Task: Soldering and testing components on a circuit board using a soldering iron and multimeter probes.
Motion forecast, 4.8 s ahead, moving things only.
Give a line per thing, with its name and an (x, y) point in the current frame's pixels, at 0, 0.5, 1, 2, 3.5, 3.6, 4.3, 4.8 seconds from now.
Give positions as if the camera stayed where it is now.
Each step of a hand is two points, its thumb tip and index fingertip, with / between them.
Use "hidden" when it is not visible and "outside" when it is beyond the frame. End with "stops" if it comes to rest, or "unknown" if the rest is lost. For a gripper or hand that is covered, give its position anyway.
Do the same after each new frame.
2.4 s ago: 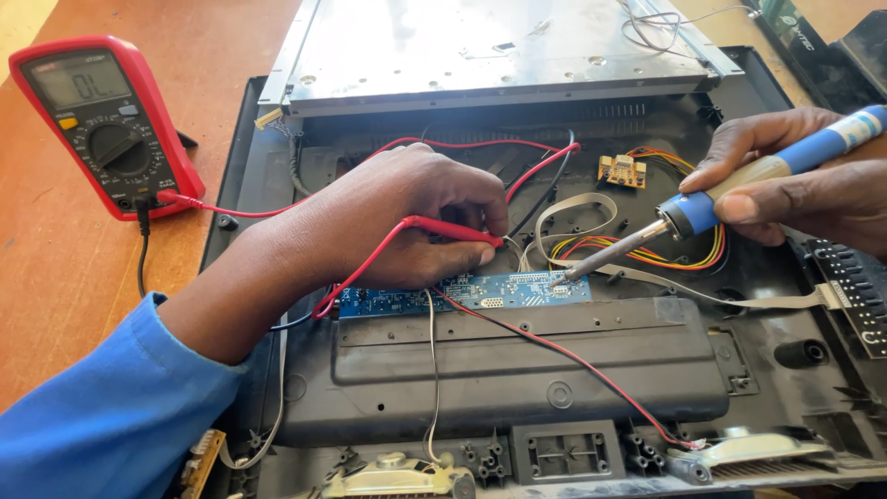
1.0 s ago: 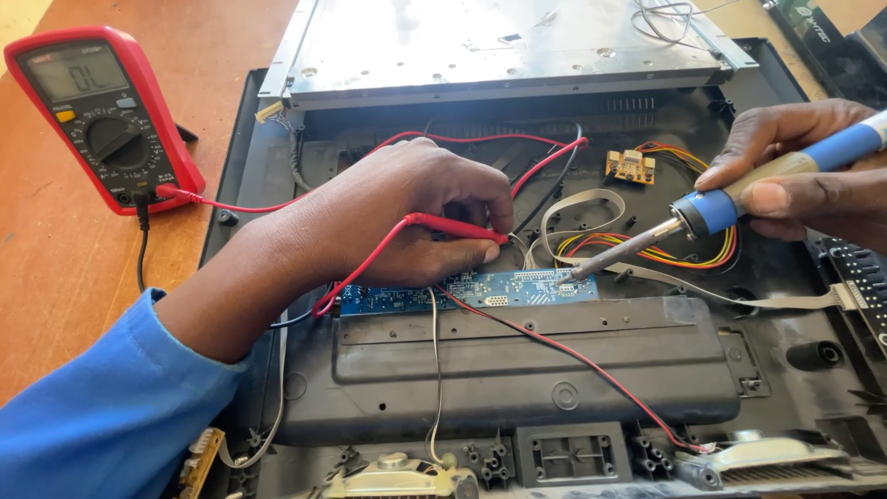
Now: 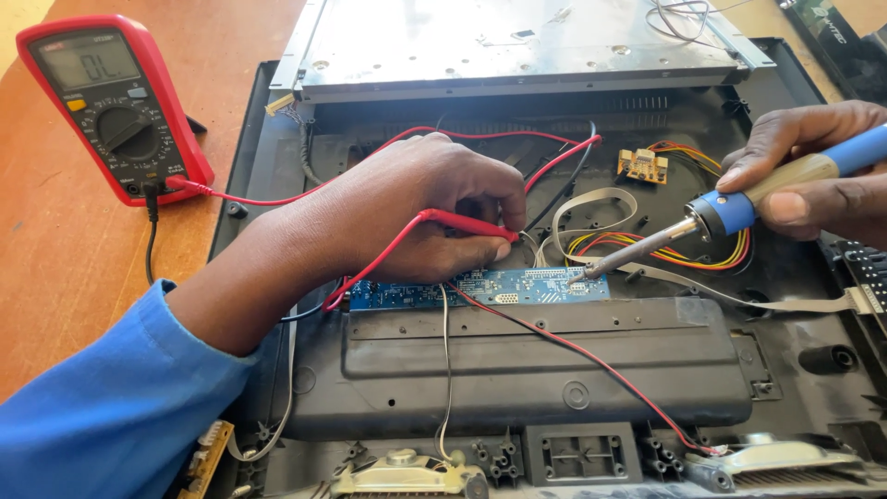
right hand: (773, 214)/(728, 194) (751, 195)/(719, 192) (751, 211)/(721, 198) (754, 205)/(723, 200) (785, 192)/(741, 194) (782, 191)/(740, 193) (784, 195)/(737, 198) (776, 199)/(728, 201)

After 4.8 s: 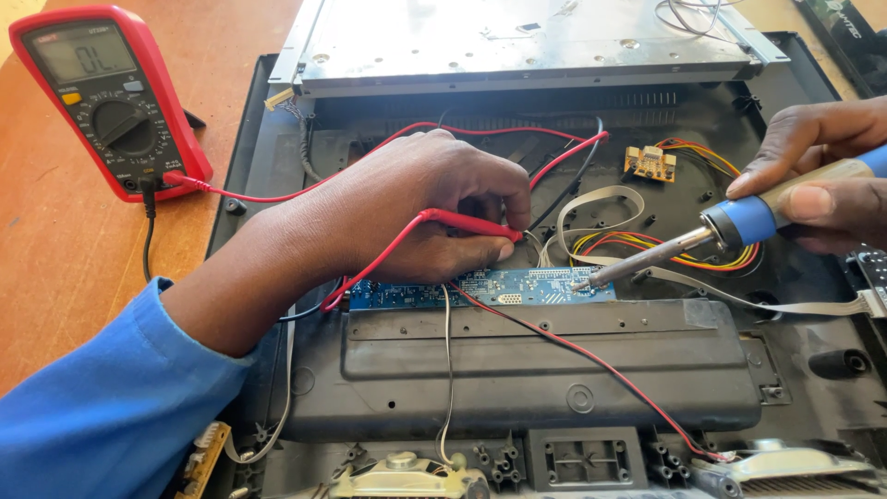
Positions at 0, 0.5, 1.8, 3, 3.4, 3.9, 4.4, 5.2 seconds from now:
blue and grey soldering iron: (751, 216) (756, 209) (740, 199) (710, 170) (709, 175) (707, 178) (734, 173) (734, 199)
red multimeter probe: (475, 225) (477, 223) (480, 235) stops
left hand: (499, 252)/(503, 244) (501, 251)/(502, 242) (518, 267)/(505, 252) (518, 276)/(499, 256) stops
right hand: (788, 198)/(737, 200) (791, 182)/(750, 190) (754, 182)/(728, 184) (697, 119)/(684, 155) (698, 112)/(678, 161) (701, 113)/(685, 167) (761, 183)/(724, 133) (767, 186)/(733, 168)

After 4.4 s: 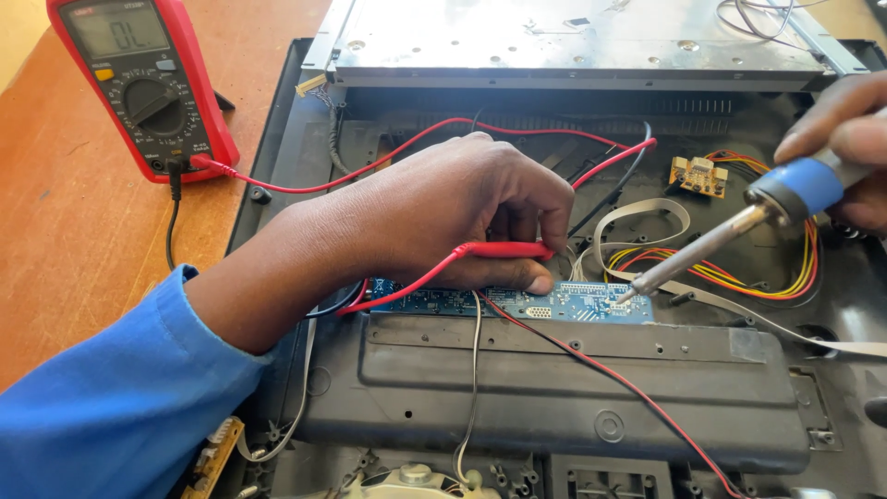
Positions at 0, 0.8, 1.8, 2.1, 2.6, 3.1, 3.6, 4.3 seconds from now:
blue and grey soldering iron: (790, 193) (787, 221) (792, 228) (784, 230) stops
right hand: (821, 206)/(782, 148) (826, 209)/(789, 188) (809, 192)/(872, 184) (855, 212)/(790, 190) (796, 188)/(858, 175) (801, 197)/(863, 227) (835, 220)/(783, 187) (841, 226)/(794, 192)

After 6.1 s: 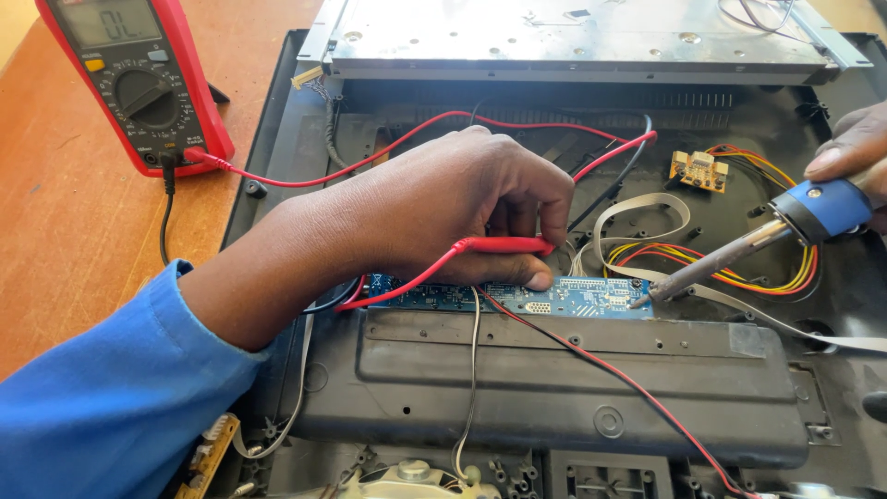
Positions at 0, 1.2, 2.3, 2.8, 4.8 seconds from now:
blue and grey soldering iron: (801, 218) (817, 210) (801, 200) (803, 192) hidden
red multimeter probe: (507, 245) (507, 244) (506, 247) (507, 249) (496, 231)
left hand: (548, 285)/(531, 259) (552, 285)/(535, 257) (554, 286)/(534, 258) (555, 285)/(531, 260) (534, 271)/(523, 255)
right hand: (806, 174)/(827, 206) (842, 210)/(801, 157) (838, 132)/(788, 174) (857, 107)/(791, 161) unknown

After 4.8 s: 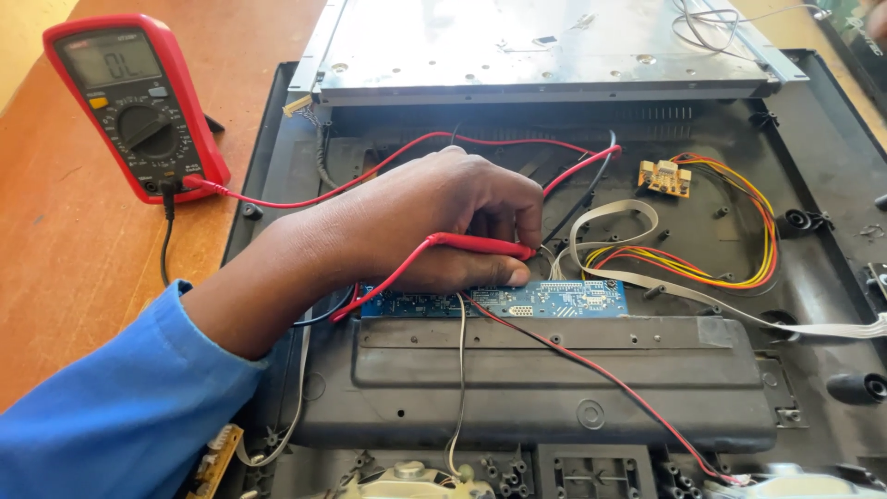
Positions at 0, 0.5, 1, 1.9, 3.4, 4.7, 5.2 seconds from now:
blue and grey soldering iron: hidden (754, 178) (730, 233) (713, 240) stops
red multimeter probe: (485, 245) (437, 201) (452, 204) (461, 206) (461, 171) (445, 171) (455, 199)
left hand: (522, 280)/(511, 266) (493, 270)/(497, 257) (507, 273)/(513, 269) (505, 264)/(525, 255) (505, 206)/(502, 211) (475, 228)/(497, 229) (474, 254)/(503, 262)

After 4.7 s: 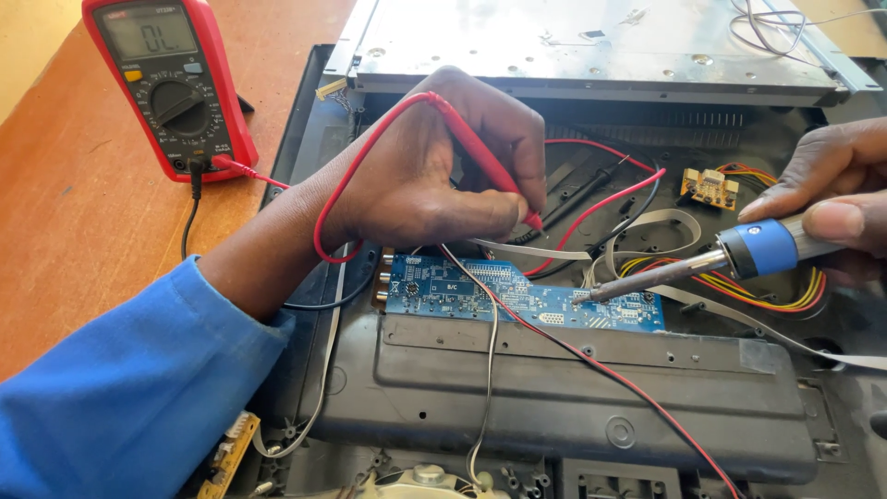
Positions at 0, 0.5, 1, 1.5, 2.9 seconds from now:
blue and grey soldering iron: (754, 251) (755, 249) (753, 250) (752, 250) (820, 230)
red multimeter probe: (485, 158) (494, 189) (490, 188) (488, 187) (532, 174)
left hand: (512, 221)/(535, 224) (510, 249)/(540, 259) (499, 252)/(531, 264) (500, 250)/(520, 266) (593, 220)/(625, 220)
right hand: (806, 211)/(756, 223) (802, 212)/(756, 221) (801, 211)/(756, 222) (808, 213)/(754, 224) (866, 228)/(821, 208)

